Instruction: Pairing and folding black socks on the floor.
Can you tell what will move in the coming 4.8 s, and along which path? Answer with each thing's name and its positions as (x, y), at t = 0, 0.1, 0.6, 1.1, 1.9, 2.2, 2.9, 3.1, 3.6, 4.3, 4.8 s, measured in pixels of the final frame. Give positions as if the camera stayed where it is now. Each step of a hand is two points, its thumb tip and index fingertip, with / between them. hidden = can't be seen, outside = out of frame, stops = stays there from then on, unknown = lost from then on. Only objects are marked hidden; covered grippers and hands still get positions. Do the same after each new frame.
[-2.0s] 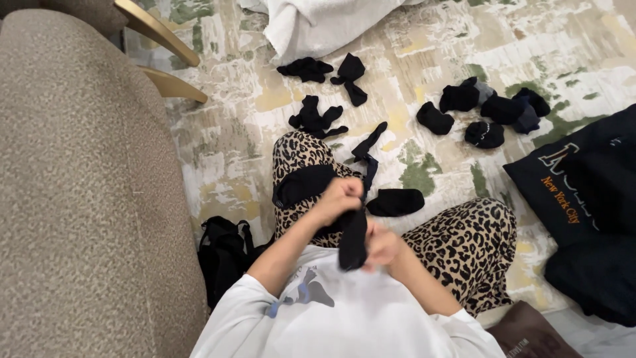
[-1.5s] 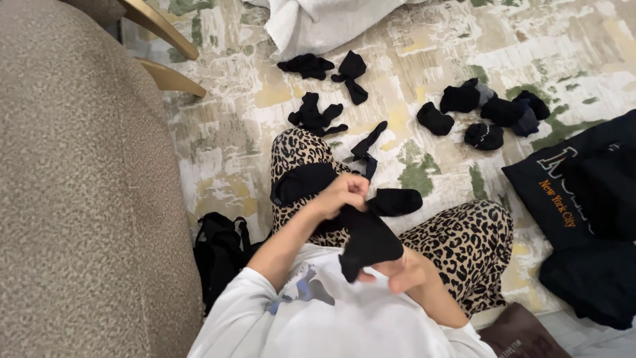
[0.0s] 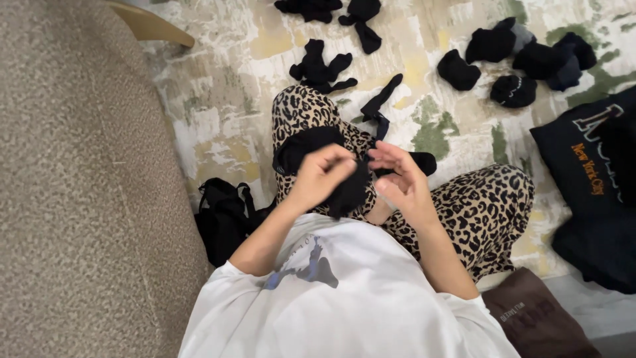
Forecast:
black ankle sock: (349, 191) (352, 205) (322, 135) (297, 126) stops
black ankle sock: (316, 5) (316, 5) (316, 5) (316, 5) (346, 21) (374, 91) (385, 155) (388, 160) (410, 208) (397, 160) (362, 158)
left hand: (351, 165)/(353, 162) (360, 172)/(366, 164) (300, 140)/(296, 123) (296, 54)/(295, 57) (326, 27)/(326, 16) (367, 99)/(363, 93) (373, 151)/(373, 139) (374, 161)/(377, 157) (406, 224)/(409, 232) (376, 172)/(369, 171) (354, 142)/(371, 143)
right hand: (378, 181)/(379, 147) (362, 186)/(364, 163) (353, 114)/(356, 110) (357, 154)/(357, 153) (367, 112)/(369, 106) (371, 106)/(383, 91) (401, 175)/(404, 162) (390, 182)/(400, 165) (371, 197)/(359, 181) (426, 145)/(430, 140) (388, 163)/(384, 164)

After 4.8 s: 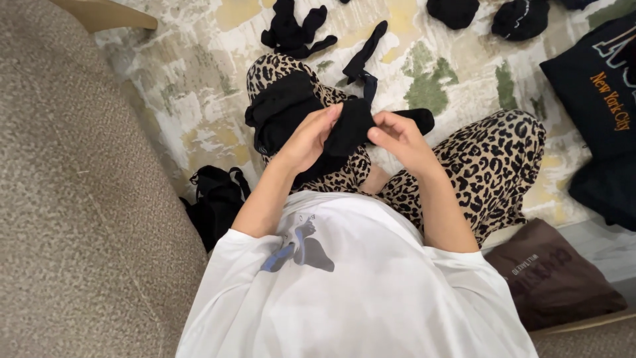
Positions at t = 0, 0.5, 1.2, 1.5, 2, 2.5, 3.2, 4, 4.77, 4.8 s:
black ankle sock: (349, 126) (368, 129) (389, 102) (402, 111) (404, 128) (416, 130) (413, 116) (393, 145) (430, 114) (447, 100)
black ankle sock: (411, 120) (411, 120) (411, 120) (411, 120) (409, 132) (419, 135) (414, 123) (393, 149) (430, 115) (446, 101)
left hand: (335, 111)/(354, 109) (336, 116)/(338, 121) (350, 114)/(356, 83) (362, 121)/(369, 102) (389, 134)/(377, 119) (399, 130)/(407, 118) (408, 125)/(412, 118) (395, 106)/(396, 111) (388, 115)/(387, 102) (386, 111)/(385, 96)
right hand: (375, 129)/(372, 130) (394, 108)/(395, 117) (421, 95)/(425, 85) (435, 98)/(444, 84) (419, 126)/(432, 109) (441, 124)/(449, 112) (416, 118)/(418, 100) (418, 132)/(401, 137) (442, 106)/(452, 106) (455, 97)/(465, 96)

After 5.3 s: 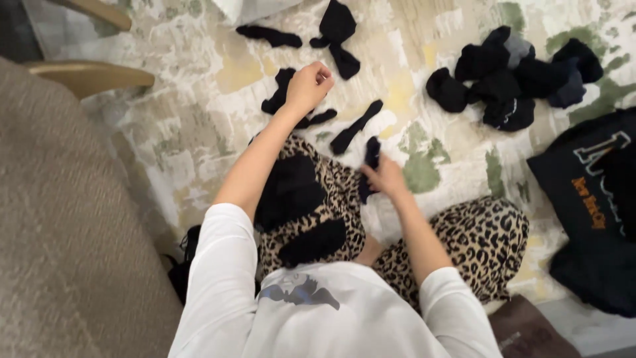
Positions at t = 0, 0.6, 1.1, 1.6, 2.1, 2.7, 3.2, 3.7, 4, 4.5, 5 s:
navy sock with white lettering: (370, 165) (338, 140) (340, 154) (341, 168) stops
black ankle sock: (337, 22) (364, 47) (383, 161) (385, 233) (377, 245) (393, 243) (390, 279) (366, 256) (349, 249) (370, 259) (431, 233)
left hand: (331, 81)/(326, 76) (343, 37)/(351, 38) (359, 147)/(372, 144) (377, 252)/(377, 240) (357, 231)/(359, 228) (343, 272)/(402, 266) (358, 319)/(365, 311) (336, 284)/(331, 277) (315, 275)/(319, 270) (376, 292)/(371, 277) (320, 274)/(327, 265)
right hand: (360, 169)/(379, 158) (340, 155)/(351, 130) (405, 200)/(408, 181) (382, 247)/(384, 249) (395, 292)/(391, 273) (404, 228)/(381, 224) (408, 281)/(411, 284) (397, 262)/(397, 264) (383, 241)/(381, 244) (393, 266)/(374, 260) (492, 263)/(427, 215)

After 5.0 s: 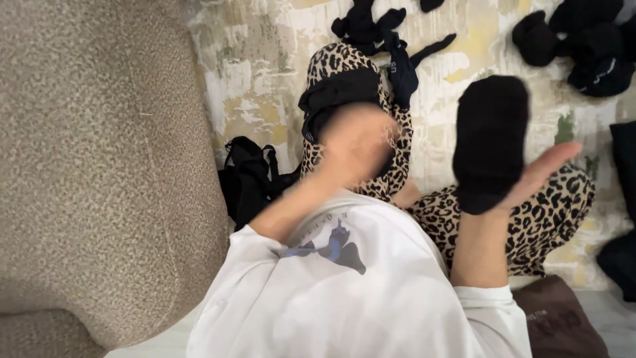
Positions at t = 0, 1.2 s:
black ankle sock: (340, 87) (537, 122)
black ankle sock: (491, 141) (520, 187)
left hand: (374, 138)/(385, 127) (462, 196)/(467, 177)
right hand: (578, 139)/(511, 85) (620, 151)/(582, 108)

